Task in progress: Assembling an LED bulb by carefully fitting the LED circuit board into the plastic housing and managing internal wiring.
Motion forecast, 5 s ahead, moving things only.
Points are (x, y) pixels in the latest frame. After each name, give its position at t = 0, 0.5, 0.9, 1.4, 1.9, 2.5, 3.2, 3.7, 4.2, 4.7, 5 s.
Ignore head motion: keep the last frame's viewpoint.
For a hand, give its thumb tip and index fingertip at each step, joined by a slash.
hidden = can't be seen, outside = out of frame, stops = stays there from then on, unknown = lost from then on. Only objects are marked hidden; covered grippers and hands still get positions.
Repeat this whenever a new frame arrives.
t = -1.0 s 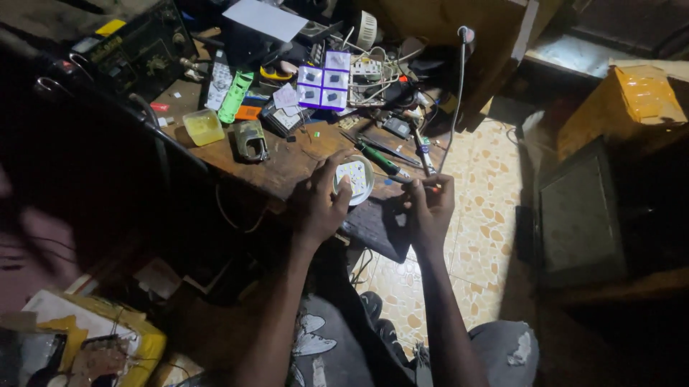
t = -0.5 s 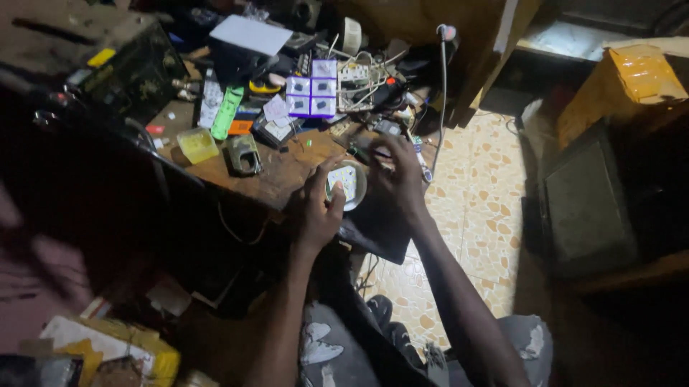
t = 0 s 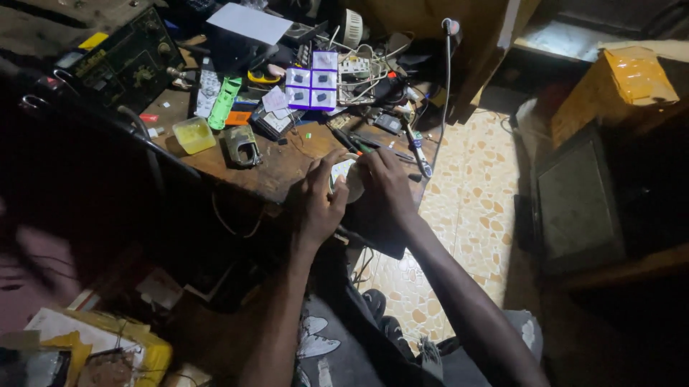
white LED bulb housing with circuit board: (346, 177) (341, 176) (338, 176) (333, 170) (317, 163) (302, 162) (202, 161) (218, 157) (184, 161) (177, 157) (203, 157)
small orange and black screwdriver: (356, 154) (357, 155) (357, 155) (357, 156) (337, 146) stops
green-handled screwdriver: (364, 146) (364, 146) (364, 146) (366, 148) (368, 149) (354, 163) stops
left hand: (341, 179)/(347, 150) (336, 182)/(345, 151) (337, 180)/(343, 149) (330, 181)/(329, 159) (311, 166)/(298, 140) (296, 165)/(282, 140) (193, 161)/(167, 141) (210, 158)/(189, 139) (172, 160)/(139, 151) (163, 151)/(151, 143) (191, 159)/(168, 142)
right hand: (362, 164)/(359, 164) (357, 169)/(357, 164) (357, 164)/(363, 159) (352, 156)/(359, 151) (379, 170)/(385, 157) (374, 197)/(377, 174) (265, 164)/(261, 154) (269, 173)/(264, 161) (251, 168)/(254, 161) (228, 169)/(244, 161) (255, 150)/(266, 145)

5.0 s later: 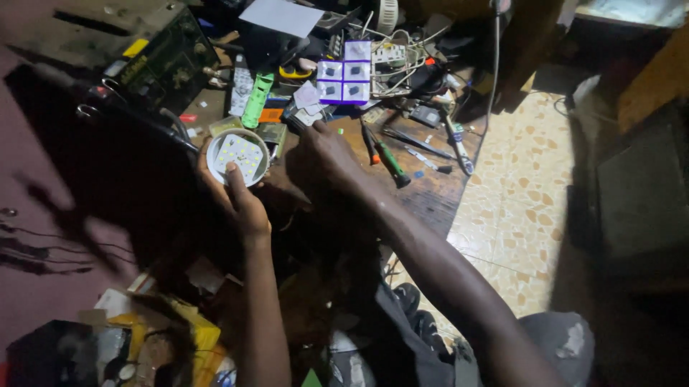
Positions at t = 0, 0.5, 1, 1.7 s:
white LED bulb housing with circuit board: (238, 158) (282, 158) (282, 156) (280, 151)
left hand: (227, 160)/(206, 143) (270, 160)/(259, 140) (273, 161)/(264, 138) (276, 158)/(263, 136)
right hand: (288, 147)/(299, 142) (316, 119)/(323, 114) (295, 159)/(297, 151) (300, 174)/(294, 167)

